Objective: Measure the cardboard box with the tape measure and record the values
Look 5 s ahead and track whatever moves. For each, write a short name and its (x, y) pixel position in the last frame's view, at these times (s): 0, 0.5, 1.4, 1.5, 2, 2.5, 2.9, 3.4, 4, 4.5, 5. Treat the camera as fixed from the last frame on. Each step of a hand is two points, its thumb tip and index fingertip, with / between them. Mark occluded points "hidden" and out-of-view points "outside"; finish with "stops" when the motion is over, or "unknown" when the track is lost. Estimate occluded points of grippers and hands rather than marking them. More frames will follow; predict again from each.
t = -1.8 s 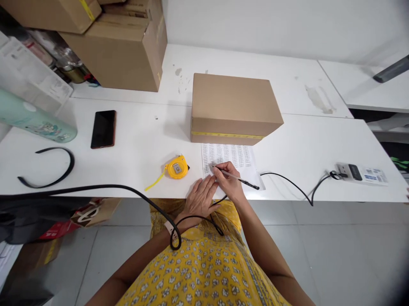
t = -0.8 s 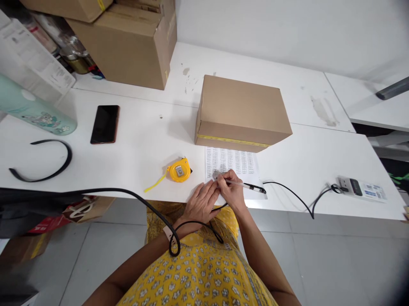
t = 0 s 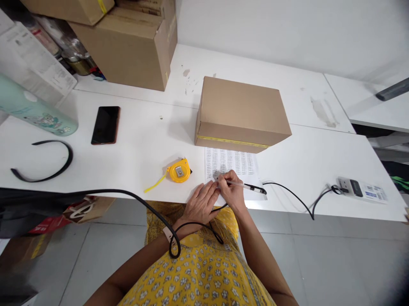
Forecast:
yellow tape measure: (180, 171) (180, 171) (180, 171) (180, 171) (180, 171) (180, 171) (180, 171) (180, 171) (180, 171) (183, 166) (221, 180)
clear and black pen: (243, 185) (244, 186) (245, 187) (245, 187) (248, 186) (245, 188) (247, 187) (246, 187) (273, 189) (299, 190) (299, 190)
left hand: (221, 209)/(218, 189) (221, 209)/(219, 189) (220, 209)/(218, 189) (220, 209)/(219, 189) (221, 209)/(218, 189) (221, 209)/(219, 189) (220, 209)/(218, 189) (220, 209)/(218, 189) (216, 210)/(219, 196) (189, 173)/(183, 156) (226, 180)/(220, 159)
right hand: (220, 176)/(224, 182) (220, 176)/(225, 182) (223, 176)/(226, 182) (222, 175)/(226, 182) (225, 175)/(229, 182) (222, 175)/(226, 182) (223, 175)/(228, 182) (224, 175)/(228, 182) (257, 167)/(257, 168) (281, 170)/(278, 158) (248, 165)/(228, 172)

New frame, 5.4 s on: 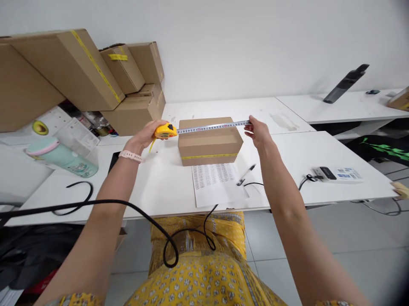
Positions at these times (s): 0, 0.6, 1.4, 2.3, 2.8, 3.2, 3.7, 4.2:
cardboard box with yellow tape: (210, 141) (210, 141) (210, 141) (210, 141) (208, 140) (214, 136) (209, 132) (209, 133)
yellow tape measure: (166, 132) (166, 131) (215, 173) (224, 165) (183, 163) (179, 141) (219, 177) (222, 180)
left hand: (167, 123)/(169, 126) (172, 122)/(171, 129) (218, 162)/(219, 168) (227, 149)/(224, 158) (184, 158)/(181, 155) (178, 133)/(178, 133) (224, 168)/(219, 168) (226, 175)/(221, 172)
right hand: (248, 115)/(248, 124) (231, 126)/(234, 133) (210, 114)/(214, 121) (209, 116)/(211, 120) (242, 133)/(238, 131) (237, 111)/(237, 117) (230, 112)/(221, 103) (225, 112)/(213, 110)

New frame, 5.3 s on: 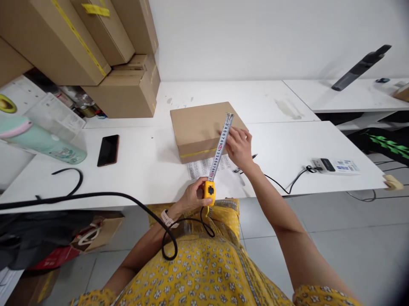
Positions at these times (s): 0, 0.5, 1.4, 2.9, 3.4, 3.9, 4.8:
yellow tape measure: (209, 192) (211, 207) (166, 175) stops
clear and black pen: (245, 164) (245, 164) (266, 160) (226, 172) stops
left hand: (214, 202)/(212, 184) (215, 223)/(213, 189) (193, 187)/(192, 177) (210, 201)/(211, 187) stops
right hand: (225, 140)/(221, 134) (257, 159)/(249, 169) (265, 157)/(262, 154) (207, 171)/(213, 176) stops

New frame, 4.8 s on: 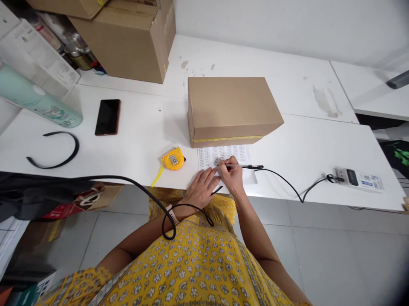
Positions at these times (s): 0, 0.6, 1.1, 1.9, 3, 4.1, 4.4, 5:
yellow tape measure: (173, 159) (173, 159) (173, 159) (173, 159) (173, 159) (176, 156) (213, 177) (175, 106)
clear and black pen: (242, 167) (242, 166) (243, 166) (243, 165) (244, 166) (254, 155) stops
left hand: (214, 193)/(219, 177) (214, 192)/(219, 177) (215, 192)/(219, 177) (215, 193)/(219, 177) (215, 193)/(219, 177) (186, 160)/(177, 144) (218, 190)/(214, 148) (186, 98)/(186, 92)
right hand: (221, 162)/(225, 168) (222, 161)/(226, 167) (222, 160)/(226, 167) (222, 162)/(227, 167) (224, 161)/(227, 167) (258, 164)/(252, 157) (227, 161)/(214, 169) (288, 76)/(285, 94)

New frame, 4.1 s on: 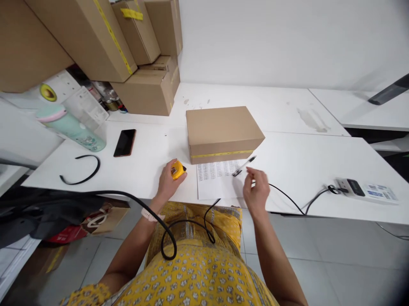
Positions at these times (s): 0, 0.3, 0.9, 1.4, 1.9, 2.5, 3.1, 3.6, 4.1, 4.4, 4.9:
cardboard box with yellow tape: (222, 134) (222, 134) (222, 134) (222, 134) (222, 134) (222, 134) (222, 134) (219, 137) (216, 136) (211, 138) (211, 138)
yellow tape measure: (177, 170) (205, 183) (175, 129) (174, 128) (174, 127) (173, 127) (205, 169) (209, 120) (222, 123) (233, 177) (261, 219)
left hand: (186, 174)/(178, 160) (211, 194)/(205, 159) (181, 123)/(183, 120) (182, 118)/(185, 120) (180, 118)/(185, 120) (181, 119)/(185, 122) (208, 157)/(215, 159) (214, 109)/(198, 104) (230, 118)/(208, 111) (247, 168)/(234, 159) (276, 213)/(257, 199)
right hand: (249, 174)/(244, 169) (216, 169)/(208, 178) (260, 104)/(262, 116) (248, 114)/(251, 118) (249, 116)/(255, 125) (250, 117)/(257, 126) (232, 94)/(234, 107) (229, 101)/(218, 118) (227, 107)/(228, 117) (225, 91)/(226, 104) (217, 109)/(220, 113)

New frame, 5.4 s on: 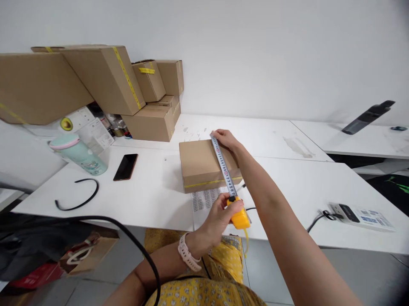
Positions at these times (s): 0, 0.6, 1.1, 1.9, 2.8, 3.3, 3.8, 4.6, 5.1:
cardboard box with yellow tape: (208, 165) (214, 160) (221, 158) (216, 154) (215, 154) (203, 167) (205, 153) (211, 152) (211, 152)
yellow tape measure: (238, 213) (179, 178) (181, 158) (208, 232) (206, 229) (204, 232) (204, 231) (200, 218) (201, 146)
left hand: (243, 201)/(237, 201) (186, 176)/(181, 169) (186, 152)/(183, 148) (216, 228)/(213, 219) (211, 241)/(210, 220) (209, 247)/(210, 226) (208, 246)/(210, 226) (206, 232)/(198, 193) (204, 151)/(206, 135)
right hand: (215, 134)/(215, 136) (242, 162)/(247, 153) (249, 138)/(248, 144) (237, 139)/(229, 129) (229, 143)/(231, 132) (215, 174)/(221, 159) (223, 165)/(217, 161) (227, 195)/(222, 191) (236, 192)/(234, 188)

